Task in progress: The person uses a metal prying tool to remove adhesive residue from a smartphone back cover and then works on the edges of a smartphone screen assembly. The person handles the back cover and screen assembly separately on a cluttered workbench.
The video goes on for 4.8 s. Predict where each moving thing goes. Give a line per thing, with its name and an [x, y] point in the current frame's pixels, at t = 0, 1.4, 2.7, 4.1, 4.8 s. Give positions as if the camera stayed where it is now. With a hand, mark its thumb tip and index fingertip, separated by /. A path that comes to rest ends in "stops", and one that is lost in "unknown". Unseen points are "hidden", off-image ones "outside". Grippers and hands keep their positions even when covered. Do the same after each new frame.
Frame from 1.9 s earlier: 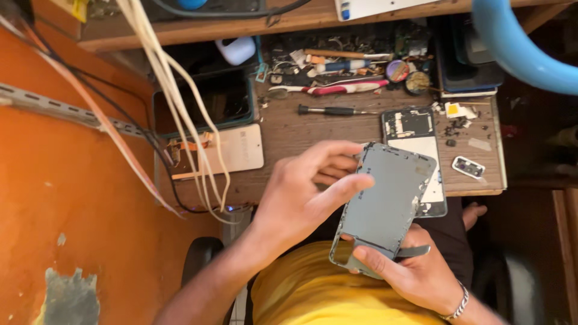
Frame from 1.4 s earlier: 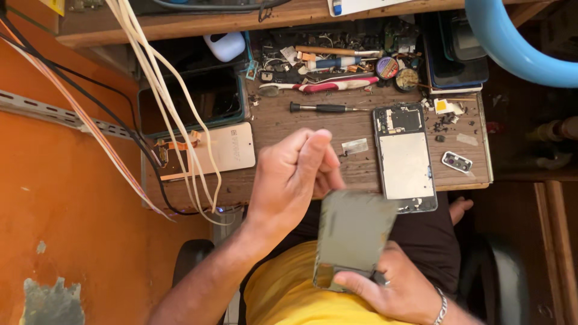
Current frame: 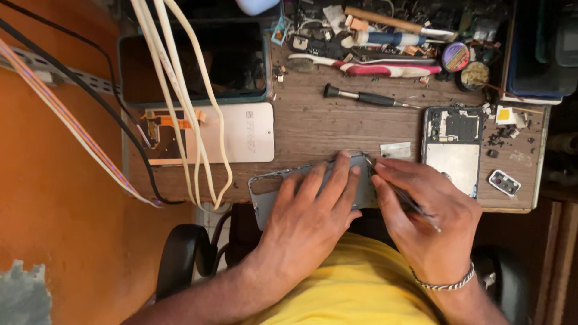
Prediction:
gray phone back cover: [312, 190] [310, 193] [310, 190] [297, 194] [304, 185]
metal tweezers: [406, 198] [418, 183] [408, 168] [356, 151] [421, 152]
left hand: [355, 218]/[352, 169] [353, 217]/[350, 171] [350, 212]/[348, 168] [348, 195]/[345, 156] [335, 210]/[339, 173]
right hand: [380, 180]/[384, 166] [387, 169]/[390, 157] [376, 163]/[375, 151] [369, 156]/[358, 148] [397, 150]/[390, 148]

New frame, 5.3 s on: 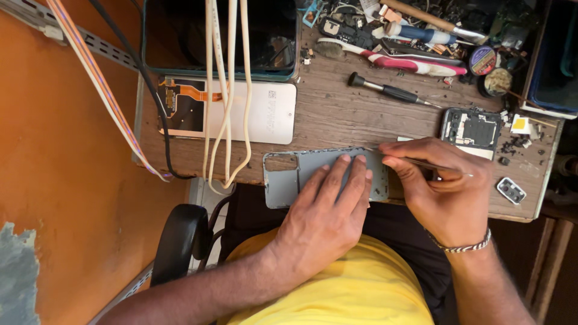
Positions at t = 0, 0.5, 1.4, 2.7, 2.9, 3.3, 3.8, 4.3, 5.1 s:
metal tweezers: [424, 163] [417, 166] [423, 167] [414, 162] [415, 162] [403, 165] [424, 167] [408, 167] [419, 155]
left hand: [357, 207]/[365, 169] [359, 208]/[366, 171] [366, 197]/[379, 158] [353, 204]/[361, 171] [359, 198]/[368, 161] [391, 197]/[410, 147] [359, 214]/[374, 180] [353, 211]/[362, 178] [351, 206]/[360, 175]
right hand: [388, 155]/[391, 149] [382, 158]/[384, 149] [389, 158]/[391, 150] [377, 157]/[380, 147] [376, 157]/[377, 147] [371, 165]/[371, 154] [387, 167]/[388, 155] [377, 161]/[377, 151] [382, 154]/[383, 138]

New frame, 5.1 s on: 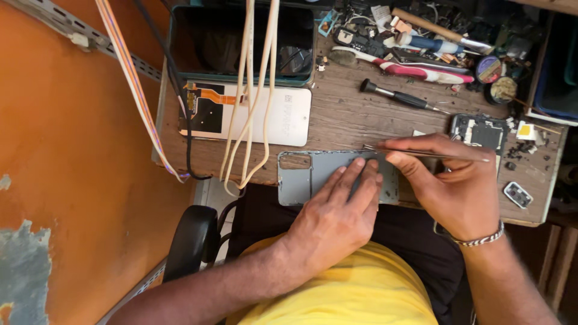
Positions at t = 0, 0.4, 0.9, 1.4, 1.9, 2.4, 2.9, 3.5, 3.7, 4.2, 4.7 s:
gray phone back cover: [338, 178] [337, 179] [340, 188] [340, 188] [340, 188] [340, 188] [340, 188] [357, 201] [393, 204] [325, 73] [285, 58]
metal tweezers: [427, 154] [529, 156] [520, 275] [488, 177] [485, 166] outside [424, 140] [556, 246] [568, 259] outside [510, 257]
phone body with exposed silver plate: [475, 169] [475, 169] [475, 169] [475, 169] [475, 169] [475, 169] [475, 169] [475, 169] [475, 169] [475, 169] [458, 186]
left hand: [362, 205]/[370, 175] [383, 218]/[379, 184] [435, 238]/[437, 223] [444, 175]/[442, 172] [450, 173]/[450, 170] [480, 202]/[517, 183] [400, 220]/[398, 204] [349, 239]/[364, 210] [367, 241]/[390, 216] [303, 110]/[334, 85] [310, 131]/[345, 90]
right hand: [392, 154]/[392, 139] [493, 147]/[483, 141] [468, 251]/[474, 236] [477, 196]/[495, 167] [463, 179]/[485, 170] outside [419, 148]/[425, 136] [524, 233]/[521, 224] [530, 240]/[516, 235] [559, 261]/[551, 254] [482, 255]/[469, 247]

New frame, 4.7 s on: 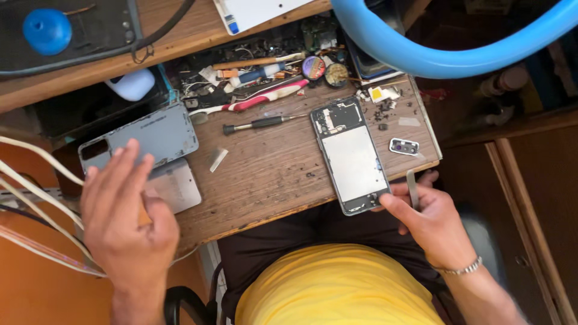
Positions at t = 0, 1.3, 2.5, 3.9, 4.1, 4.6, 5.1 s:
metal tweezers: [412, 190] [423, 262] [389, 279] [412, 228] [382, 230] [378, 240] [382, 238]
phone body with exposed silver plate: [350, 155] [317, 290] [317, 300] [319, 290] [319, 289] [322, 287] [327, 284]
left hand: [144, 196]/[147, 160] [309, 290]/[321, 263] [312, 296]/[320, 271] [332, 280]/[333, 262] [330, 279]/[333, 256] [324, 272]/[330, 266] [303, 245]/[288, 245]
right hand: [389, 200]/[384, 198] [389, 263]/[387, 248] [352, 276]/[352, 270] [403, 234]/[392, 229] [380, 245]/[369, 242] [365, 258]/[366, 266] [370, 255]/[368, 263]

